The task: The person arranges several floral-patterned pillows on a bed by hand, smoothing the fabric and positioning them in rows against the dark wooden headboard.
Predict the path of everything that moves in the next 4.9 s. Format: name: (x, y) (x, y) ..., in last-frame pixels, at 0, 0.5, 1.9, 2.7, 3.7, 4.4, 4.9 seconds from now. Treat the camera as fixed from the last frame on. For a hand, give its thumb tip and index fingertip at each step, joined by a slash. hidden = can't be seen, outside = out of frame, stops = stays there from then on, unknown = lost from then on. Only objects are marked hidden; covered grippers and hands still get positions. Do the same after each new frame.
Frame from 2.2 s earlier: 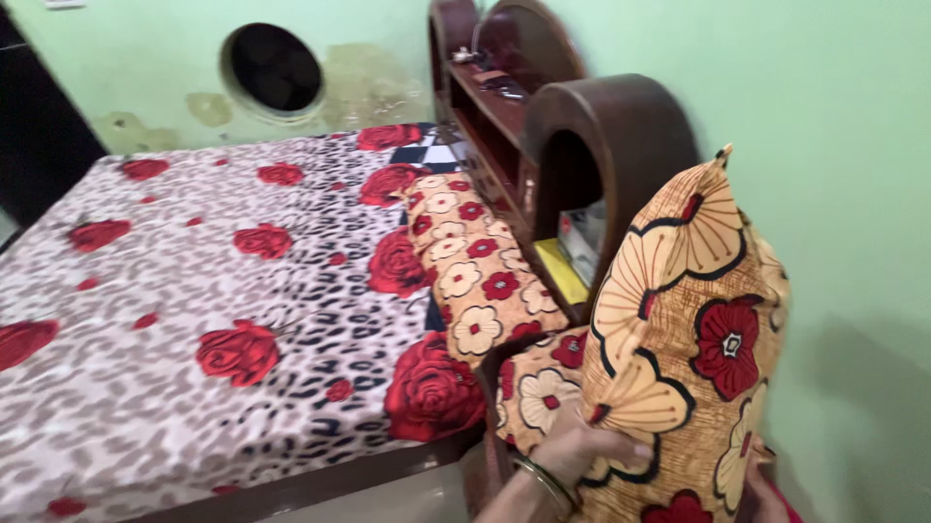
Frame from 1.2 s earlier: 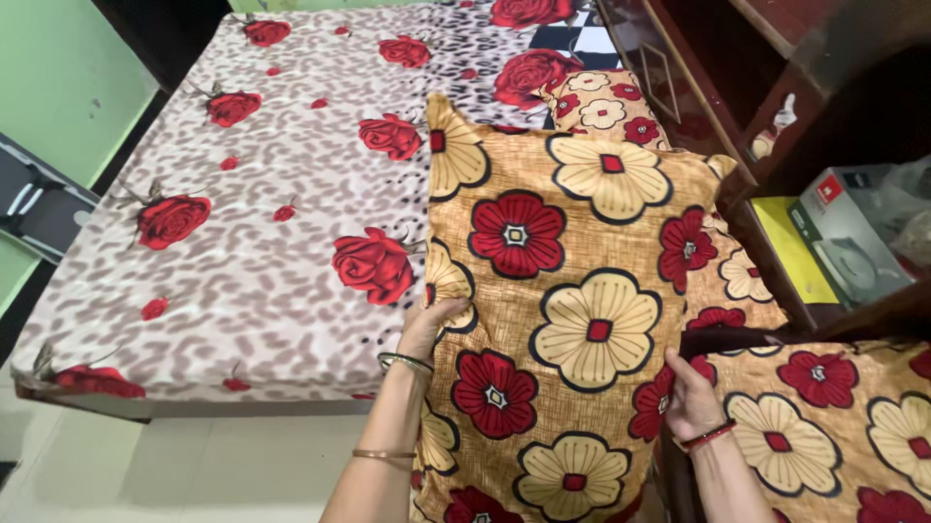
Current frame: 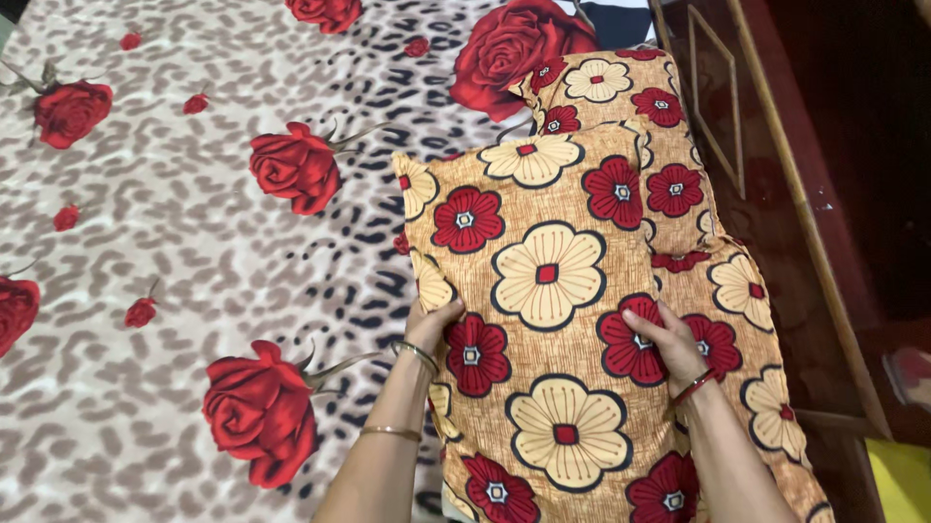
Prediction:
tan floral pillow: (550, 337) (535, 329) (533, 309) (527, 301) stops
left hand: (465, 299)/(459, 292) (482, 288)/(466, 281) (562, 351)/(504, 279) (570, 497)/(478, 382) outside outside outside
right hand: (628, 314)/(626, 301) (586, 293)/(614, 259) (551, 343)/(599, 285) outside/(676, 462) outside outside outside

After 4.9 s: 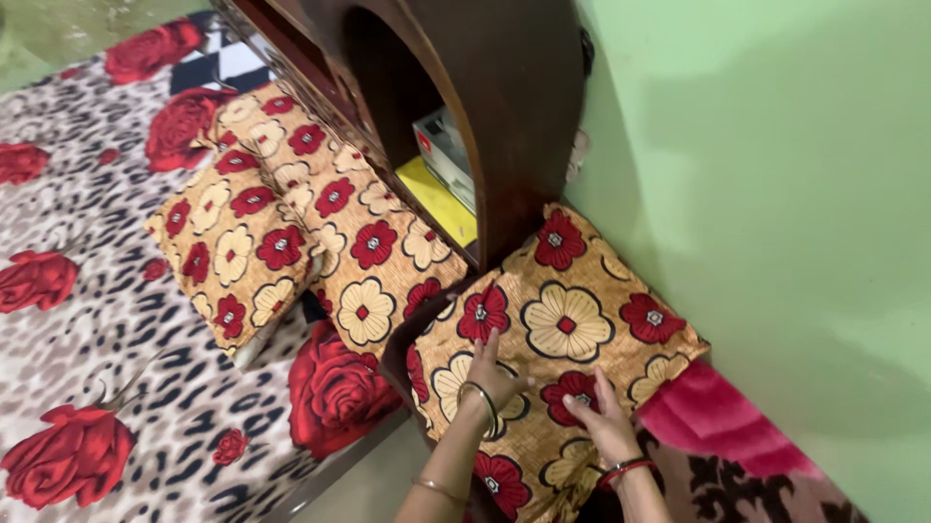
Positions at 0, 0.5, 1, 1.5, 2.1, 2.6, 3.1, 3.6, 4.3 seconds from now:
tan floral pillow: (550, 360) (550, 360) (563, 358) (566, 361) (509, 420) (343, 418) (249, 396) (250, 349) (226, 225)
left hand: (536, 384)/(493, 325) (523, 356)/(493, 309) (513, 349)/(471, 308) (515, 318)/(475, 320) (422, 427)/(420, 440) (230, 493)/(257, 490) (114, 466)/(158, 461) (155, 398)/(181, 393) (183, 262)/(185, 270)
right hand: (568, 397)/(598, 370) (571, 401)/(603, 376) (592, 416)/(600, 417) (620, 411)/(616, 422) (570, 385)/(563, 380) (423, 367)/(421, 362) (365, 356)/(366, 350) (350, 314)/(355, 314) (276, 178)/(284, 185)

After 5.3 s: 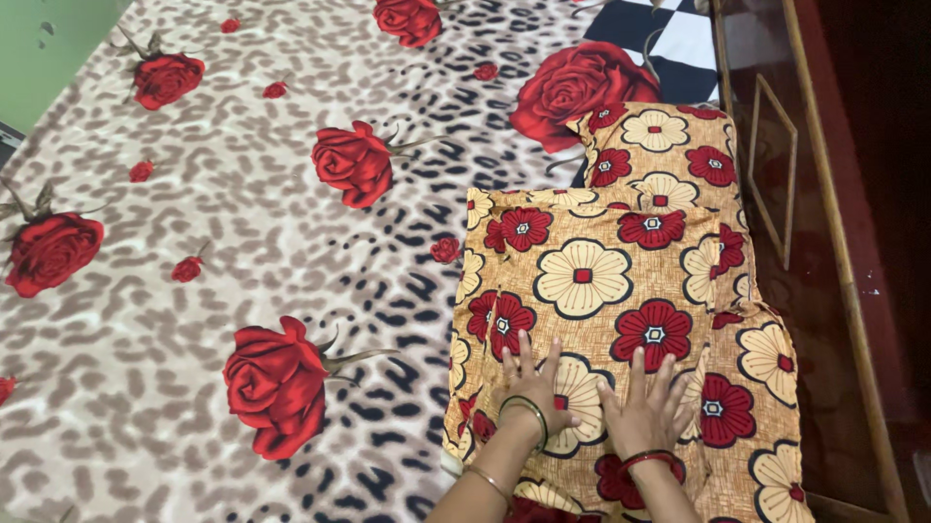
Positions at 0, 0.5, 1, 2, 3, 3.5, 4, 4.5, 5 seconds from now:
tan floral pillow: (589, 349) (586, 343) (593, 347) (624, 340) stops
left hand: (579, 429)/(556, 336) (572, 418)/(557, 337) (543, 435)/(513, 357) outside/(352, 464) outside outside/(231, 485) outside/(152, 403) (172, 491)/(160, 359) (216, 424)/(203, 304)
right hand: (601, 384)/(641, 351) (599, 373)/(638, 342) (610, 408)/(638, 370) outside/(541, 505) outside/(474, 517) outside/(460, 466) outside/(412, 475) outside/(406, 465) (381, 453)/(467, 395)

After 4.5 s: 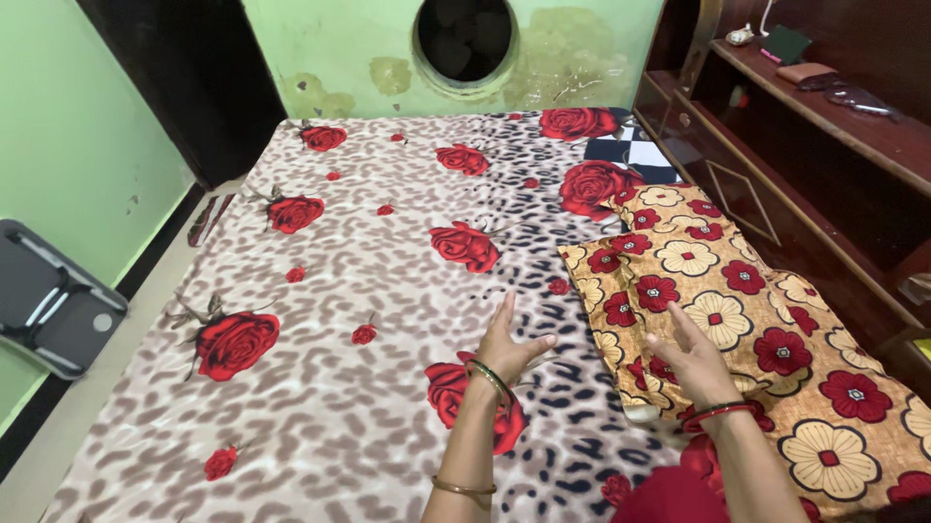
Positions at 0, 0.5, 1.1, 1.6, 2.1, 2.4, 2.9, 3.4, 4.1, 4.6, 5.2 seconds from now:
left hand: (556, 342)/(508, 290) (560, 311)/(520, 261) (606, 271)/(577, 230) (655, 297)/(638, 248) (665, 312)/(657, 274) (669, 323)/(669, 291) (665, 324)/(665, 291) (667, 313)/(667, 286) (675, 301)/(663, 278) (670, 303)/(680, 281) (672, 260)/(710, 255)
right hand: (648, 339)/(673, 304) (657, 304)/(678, 278) (673, 264)/(693, 251) (699, 308)/(725, 293) (696, 334)/(734, 300) (694, 334)/(731, 301) (693, 331)/(732, 293) (693, 332)/(731, 295) (688, 322)/(727, 290) (670, 327)/(720, 297) (679, 305)/(737, 287)

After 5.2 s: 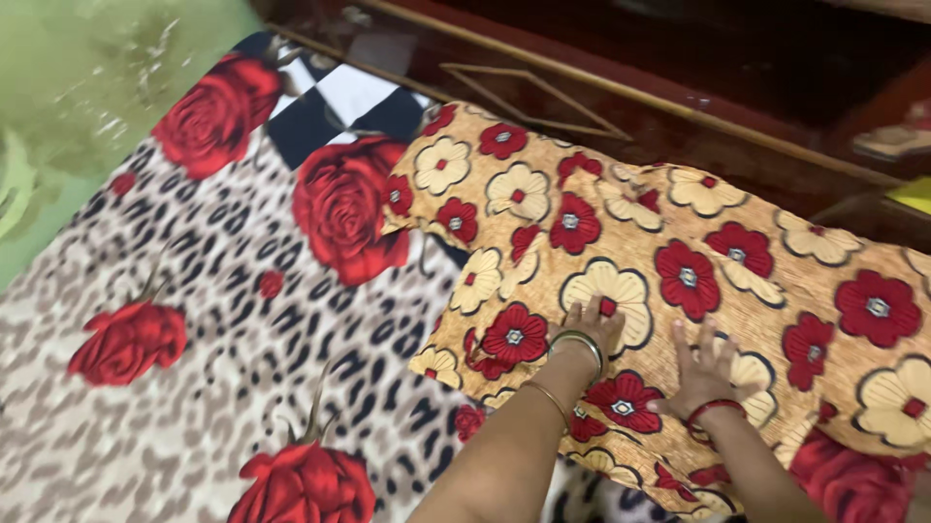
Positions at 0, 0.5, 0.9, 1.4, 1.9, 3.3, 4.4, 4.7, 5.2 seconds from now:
left hand: (599, 373)/(622, 313) (605, 374)/(639, 309) (617, 376)/(642, 317) (630, 357)/(650, 302) (630, 334)/(654, 292) (621, 295)/(675, 279) (625, 298)/(669, 283) (634, 306)/(684, 285) (614, 335)/(685, 293)
right hand: (647, 409)/(676, 323) (634, 403)/(660, 318) (641, 407)/(666, 323) (653, 393)/(673, 311) (650, 380)/(685, 308) (674, 367)/(693, 312) (663, 371)/(684, 319) (672, 364)/(689, 325) (674, 360)/(701, 327)

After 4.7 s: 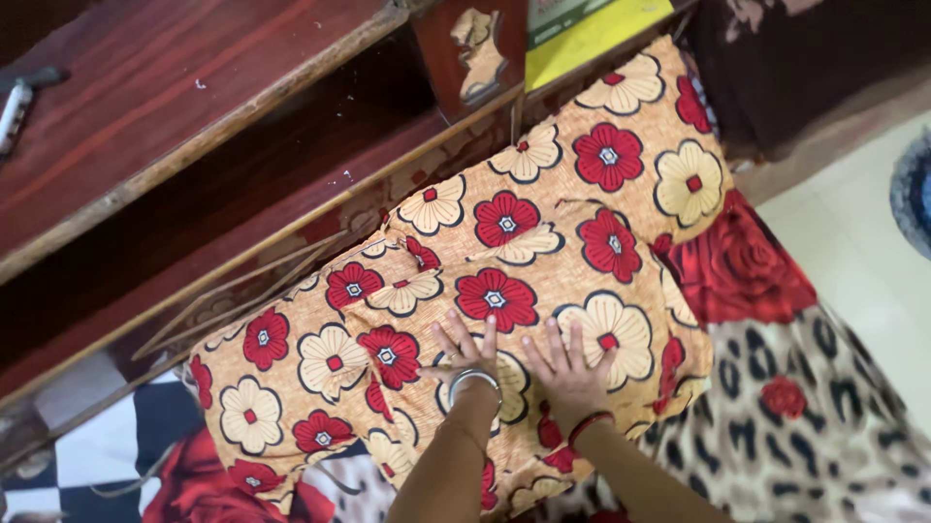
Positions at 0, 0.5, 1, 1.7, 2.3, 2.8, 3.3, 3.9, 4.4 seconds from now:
tan floral pillow: (535, 353) (535, 353) (535, 353) (541, 343) (542, 337) (551, 337) (529, 353) (392, 386) (242, 429)
left hand: (482, 376)/(489, 314) (499, 412)/(498, 313) (499, 410)/(498, 314) (500, 418)/(471, 357) (479, 404)/(408, 372) (452, 398)/(418, 386) (418, 400)/(402, 388) (224, 447)/(222, 438) outside
right hand: (552, 379)/(527, 339) (549, 374)/(534, 331) (567, 387)/(537, 336) (565, 399)/(562, 349) (556, 400)/(592, 372) (552, 413)/(557, 402) (550, 403)/(544, 398) (413, 421)/(419, 424) (315, 471)/(335, 439)

